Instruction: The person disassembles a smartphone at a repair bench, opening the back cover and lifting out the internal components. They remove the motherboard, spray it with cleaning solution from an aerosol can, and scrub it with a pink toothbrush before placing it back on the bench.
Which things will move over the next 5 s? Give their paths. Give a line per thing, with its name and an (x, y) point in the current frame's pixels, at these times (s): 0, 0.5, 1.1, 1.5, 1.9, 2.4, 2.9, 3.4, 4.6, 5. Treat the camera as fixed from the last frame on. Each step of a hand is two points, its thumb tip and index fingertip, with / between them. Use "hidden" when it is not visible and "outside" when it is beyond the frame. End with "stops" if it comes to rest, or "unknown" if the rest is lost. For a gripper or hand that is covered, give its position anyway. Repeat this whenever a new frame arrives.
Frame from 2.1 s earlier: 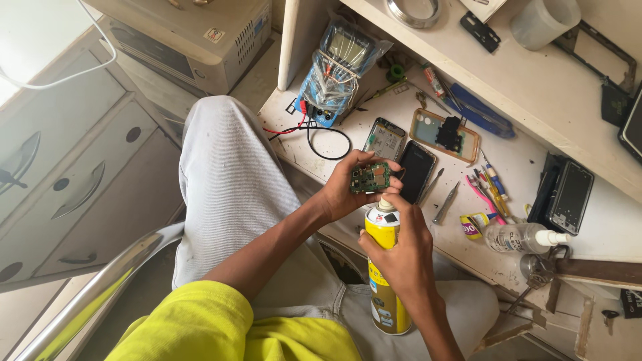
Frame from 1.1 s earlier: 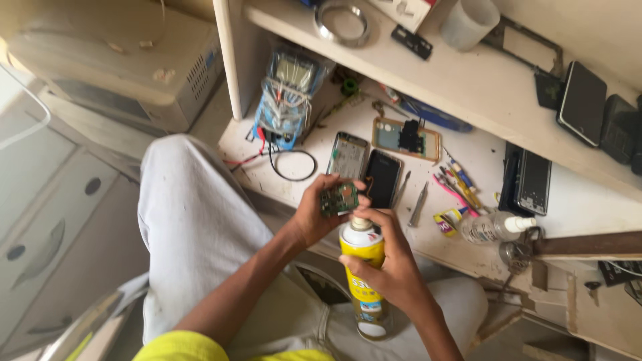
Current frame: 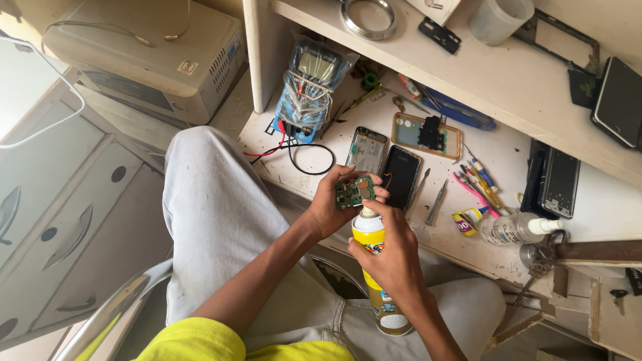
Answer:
yellow aerosol can: (381, 271) (377, 271) (386, 268) (473, 270) (628, 285) (572, 261) stops
pink toothbrush: (475, 194) (475, 194) (475, 194) (475, 194) (475, 194) (475, 194) (475, 194) (459, 169) (365, 213) (371, 208)
left hand: (350, 165)/(378, 181) (350, 162)/(379, 179) (351, 163)/(382, 179) (347, 159)/(378, 174) (348, 163)/(378, 178) (343, 160)/(373, 172) (340, 167)/(367, 179) (341, 166)/(369, 179) (346, 159)/(378, 162) (348, 158)/(381, 171)
right hand: (351, 240)/(367, 202) (346, 242)/(359, 204) (358, 238)/(375, 199) (490, 239)/(526, 224) outside (584, 252)/outside (472, 195)/(472, 185) (462, 188)/(462, 175) (373, 239)/(366, 206) (380, 235)/(369, 204)

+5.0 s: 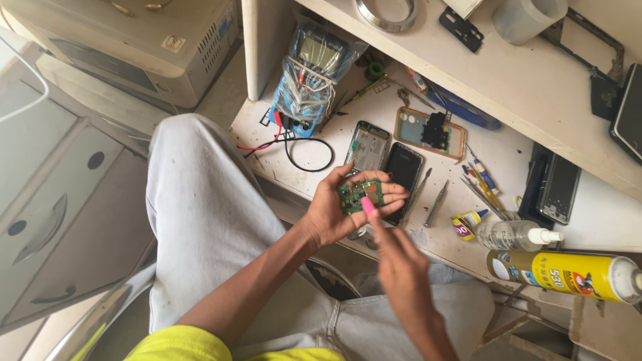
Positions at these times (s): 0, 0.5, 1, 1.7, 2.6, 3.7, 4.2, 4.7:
green phone motherboard: (360, 196) (359, 201) (358, 200) (365, 206) (365, 212) (359, 200) (365, 210) (361, 207)
pink toothbrush: (379, 231) (385, 220) (374, 238) (382, 234) (420, 248) (410, 235) (410, 240) (419, 244)
left hand: (351, 161)/(386, 178) (351, 165)/(384, 182) (352, 169)/(389, 186) (356, 167)/(389, 187) (358, 172)/(390, 194) (349, 165)/(385, 182) (355, 171)/(387, 193) (353, 169)/(387, 191)
right hand: (381, 246)/(372, 214) (382, 239)/(374, 209) (369, 252)/(368, 221) (376, 252)/(374, 222) (379, 228)/(387, 240) (370, 223)/(385, 236) (372, 224)/(385, 234) (369, 228)/(381, 239)

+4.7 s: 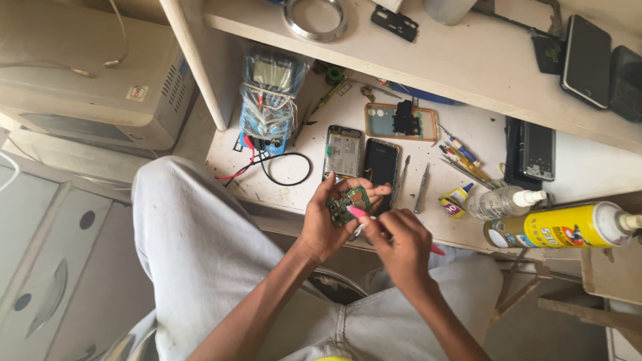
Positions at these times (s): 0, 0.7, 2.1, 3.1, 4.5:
pink toothbrush: (395, 231) (388, 237) (400, 232) (373, 220) (376, 243)
left hand: (333, 172)/(369, 185) (336, 177)/(372, 193) (334, 180)/(371, 194) (319, 172)/(361, 186) (333, 179)/(357, 187)
right hand: (360, 225)/(373, 232) (359, 225)/(371, 229) (370, 217)/(382, 227) (369, 217)/(372, 235) (341, 230)/(357, 238)

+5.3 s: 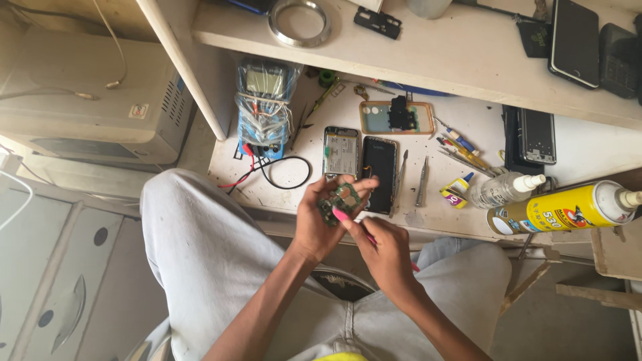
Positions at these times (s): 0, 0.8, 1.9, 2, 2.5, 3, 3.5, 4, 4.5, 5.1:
green phone motherboard: (339, 204) (341, 207) (340, 206) (335, 204) (331, 202) (338, 205) (341, 204) (341, 204) (340, 201) (363, 199)
pink toothbrush: (374, 241) (385, 236) (395, 236) (393, 241) (365, 233) (365, 232) (366, 223) (360, 224) (405, 228) (408, 225)
left hand: (326, 178)/(352, 183) (323, 177)/(350, 184) (327, 178)/(355, 187) (324, 178)/(353, 185) (319, 178)/(346, 184) (321, 178)/(347, 184) (322, 176)/(350, 182) (322, 175)/(353, 183) (320, 169)/(357, 177) (337, 173)/(371, 176)
right hand: (348, 220)/(368, 233) (352, 222)/(372, 235) (359, 218)/(374, 228) (358, 219)/(374, 230) (345, 221)/(352, 241) (345, 220)/(350, 238) (349, 217)/(352, 236) (347, 218)/(348, 238) (393, 205)/(383, 213) (384, 210)/(383, 210)

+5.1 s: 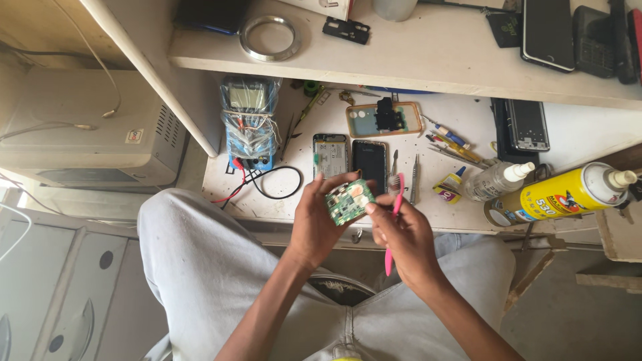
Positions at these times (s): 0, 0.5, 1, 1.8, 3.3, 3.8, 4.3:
green phone motherboard: (349, 202) (359, 194) (350, 193) (335, 188) (347, 190) (347, 190) (335, 190)
pink toothbrush: (394, 223) (403, 219) (400, 225) (451, 135) (444, 140) stops
left hand: (321, 179)/(355, 178) (358, 206)/(356, 186) (346, 199)/(347, 187) (329, 191)/(331, 182) (333, 190)/(338, 190) (332, 190)/(337, 187) (322, 188)/(327, 188)
right hand: (371, 210)/(371, 210) (381, 206)/(380, 210) (390, 207)/(381, 212) (452, 141)/(452, 131) outside unknown

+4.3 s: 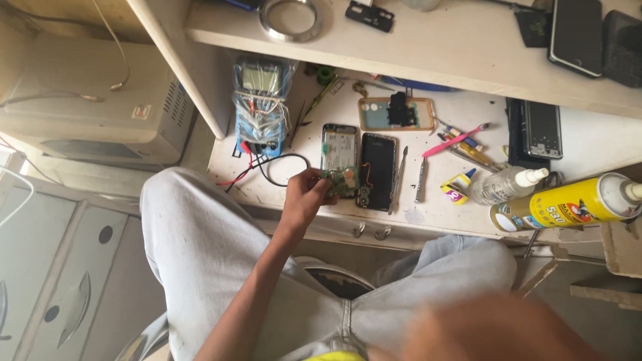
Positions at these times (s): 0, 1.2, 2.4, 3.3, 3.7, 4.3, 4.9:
green phone motherboard: (339, 183) (353, 202) (350, 200) (341, 184) stops
left hand: (326, 180)/(332, 180) (325, 183)/(331, 188) (326, 192)/(325, 199) (318, 198)/(317, 186) (319, 198)/(317, 187) (322, 197)/(318, 186) (323, 193)/(317, 185)

